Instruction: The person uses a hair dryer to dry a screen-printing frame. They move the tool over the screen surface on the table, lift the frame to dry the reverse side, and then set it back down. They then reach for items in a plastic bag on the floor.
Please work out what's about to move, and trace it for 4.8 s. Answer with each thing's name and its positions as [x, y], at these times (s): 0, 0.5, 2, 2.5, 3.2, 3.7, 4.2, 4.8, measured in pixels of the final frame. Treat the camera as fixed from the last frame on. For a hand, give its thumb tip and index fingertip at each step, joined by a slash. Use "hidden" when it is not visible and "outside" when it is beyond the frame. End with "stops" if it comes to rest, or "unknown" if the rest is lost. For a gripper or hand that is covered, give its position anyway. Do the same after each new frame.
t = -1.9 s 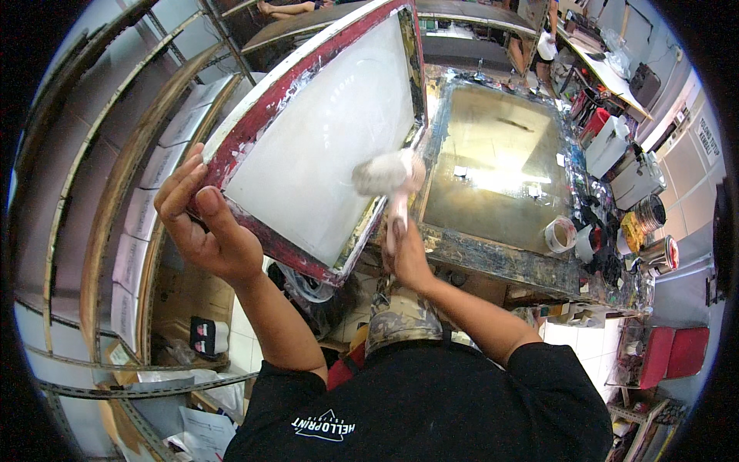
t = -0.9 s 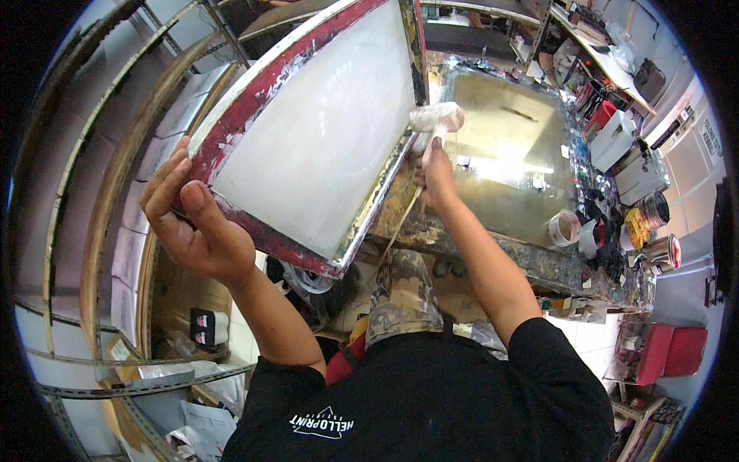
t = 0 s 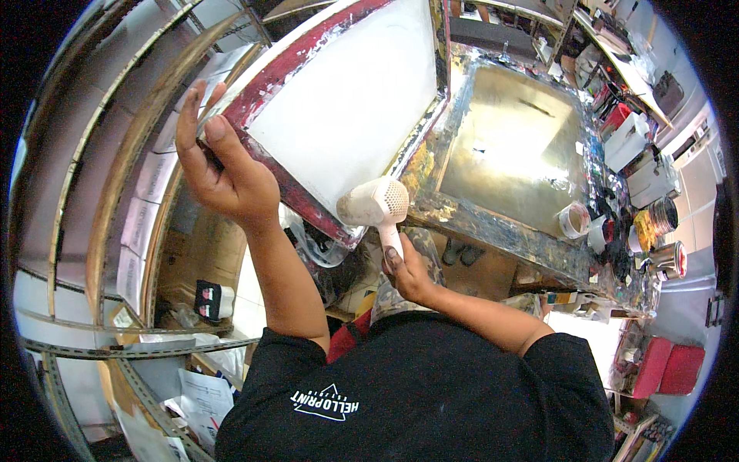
pale pink hair dryer: [378, 206] [360, 159] [524, 224] [532, 169] [536, 142] [534, 157] [515, 126] [512, 128]
screen-printing frame: [346, 106] [342, 98] [443, 157] stops
left hand: [212, 120]/[192, 91] [238, 154]/[227, 144] [442, 255]/[464, 248] [442, 254]/[458, 231] [415, 289]/[407, 285] [421, 283]/[411, 281] stops
right hand: [388, 249]/[386, 244] [369, 214]/[361, 206] [534, 272]/[526, 268] [537, 207]/[537, 211] [543, 172]/[543, 181] [541, 193]/[541, 198] [522, 158]/[523, 170] [516, 158]/[520, 167]

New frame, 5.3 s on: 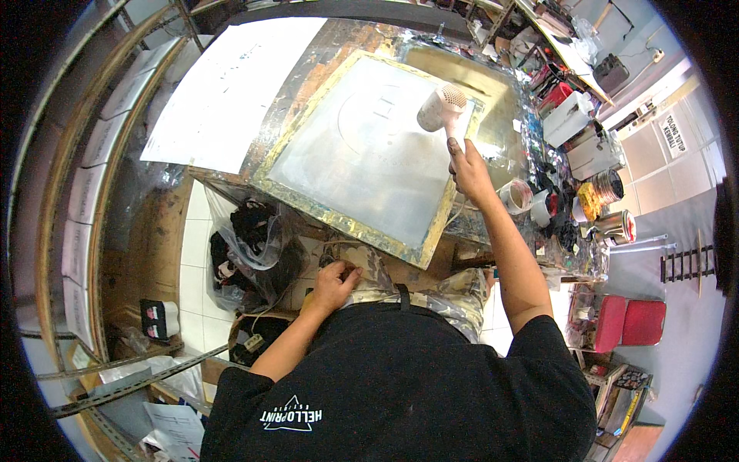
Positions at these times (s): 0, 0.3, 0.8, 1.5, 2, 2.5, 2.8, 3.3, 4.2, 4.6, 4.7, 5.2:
pale pink hair dryer: [445, 110] [444, 110] [442, 110] [392, 126] [398, 123] [397, 123] [396, 123] [404, 112] [317, 151] [307, 140] stops
right hand: [449, 140]/[453, 149] [450, 140]/[454, 151] [449, 140]/[453, 149] [411, 157]/[422, 168] [414, 155]/[425, 167] [414, 154]/[425, 167] [413, 154]/[424, 167] [417, 144]/[426, 154] [349, 178]/[364, 180] [332, 165]/[346, 168] stops

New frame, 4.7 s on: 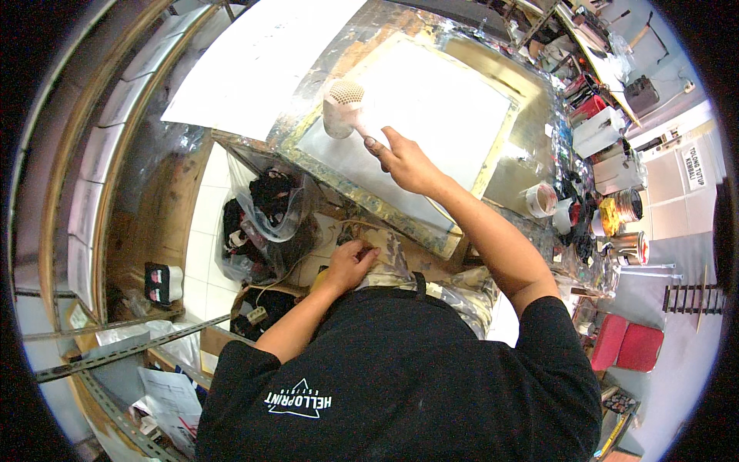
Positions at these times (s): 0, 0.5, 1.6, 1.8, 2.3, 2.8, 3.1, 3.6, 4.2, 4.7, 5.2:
pale pink hair dryer: [344, 111] [345, 109] [339, 126] [359, 143] [449, 201] [492, 176] [524, 109] [496, 70] [478, 65] [476, 67] [460, 38]
left hand: [377, 252]/[370, 248] [377, 251]/[371, 248] [377, 251]/[370, 250] [378, 251]/[371, 249] [383, 250]/[368, 219] [400, 243]/[382, 198] [398, 245]/[382, 199] [399, 247]/[385, 198] [391, 259]/[376, 230] [388, 282]/[380, 273] [372, 251]/[354, 234]
right hand: [368, 141]/[381, 147] [369, 139]/[382, 146] [370, 158]/[377, 156] [394, 178]/[399, 175] [477, 239]/[477, 234] [509, 217]/[507, 213] [528, 142]/[525, 155] [495, 86]/[493, 100] [483, 88]/[487, 101] [501, 96]/[494, 116] [459, 49]/[456, 64]

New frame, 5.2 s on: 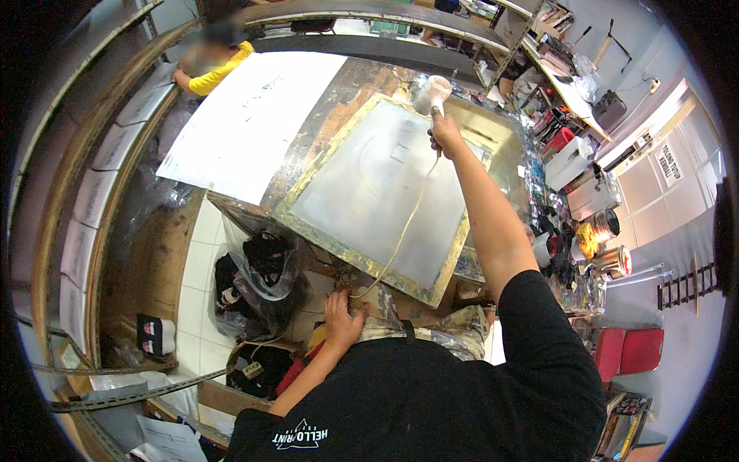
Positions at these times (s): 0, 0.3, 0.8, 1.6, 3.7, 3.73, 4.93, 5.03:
pale pink hair dryer: [433, 96] [409, 95] [400, 93] [399, 98] [413, 115] [418, 117] [466, 175] [474, 168]
left hand: [364, 306]/[346, 292] [363, 307]/[342, 290] [360, 302]/[344, 288] [362, 300]/[346, 287] [348, 299]/[343, 291] stops
right hand: [433, 107]/[431, 122] [411, 105]/[411, 120] [404, 105]/[405, 118] [400, 111]/[402, 125] [413, 131]/[411, 145] [418, 134]/[415, 147] [480, 206]/[472, 218] [481, 196]/[473, 206]

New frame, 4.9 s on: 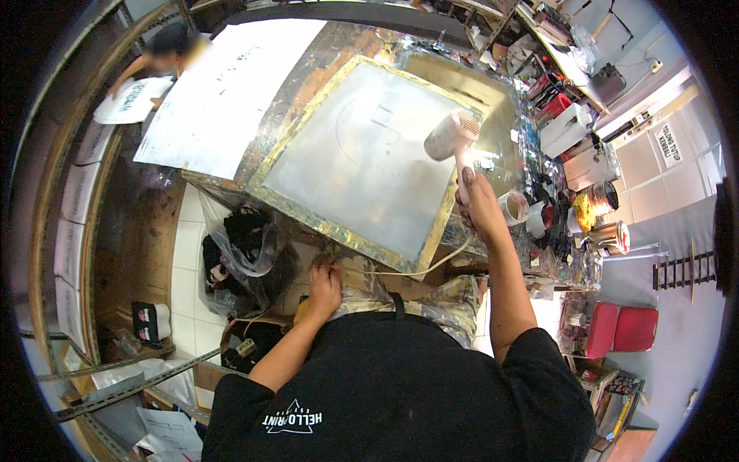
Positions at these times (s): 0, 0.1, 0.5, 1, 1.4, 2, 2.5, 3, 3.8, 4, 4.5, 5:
pale pink hair dryer: [455, 137] [464, 130] [456, 126] [452, 124] [419, 98] [405, 95] [403, 94] [403, 92] [409, 86] [412, 87] [401, 96] [409, 106]
right hand: [470, 171]/[462, 183] [472, 160]/[463, 171] [463, 153]/[457, 168] [458, 151]/[451, 166] [426, 121]/[423, 139] [412, 115]/[412, 133] [410, 115]/[410, 132] [409, 113]/[410, 131] [415, 107]/[415, 124] [415, 107]/[415, 124] [411, 115]/[412, 133] [422, 130]/[421, 149]

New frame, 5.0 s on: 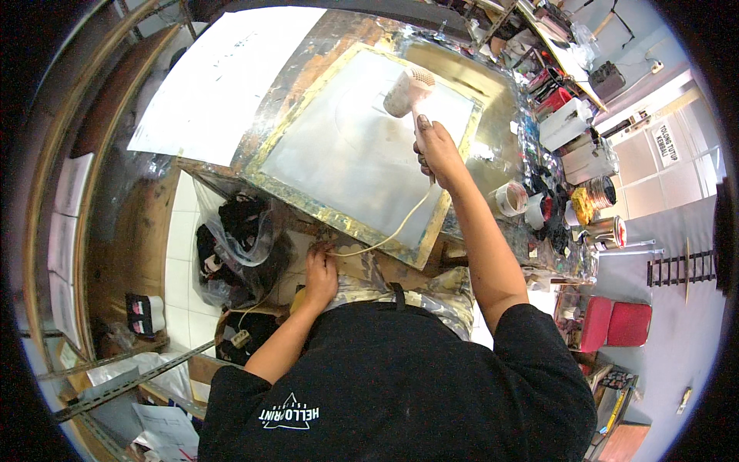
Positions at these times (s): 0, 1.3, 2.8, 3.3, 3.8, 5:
pale pink hair dryer: [410, 94] [403, 65] [467, 151] [454, 136] [440, 142] [350, 175]
right hand: [423, 118]/[421, 137] [407, 92]/[407, 111] [477, 189]/[463, 203] [463, 167]/[452, 179] [448, 176]/[440, 191] [384, 207]/[385, 216]

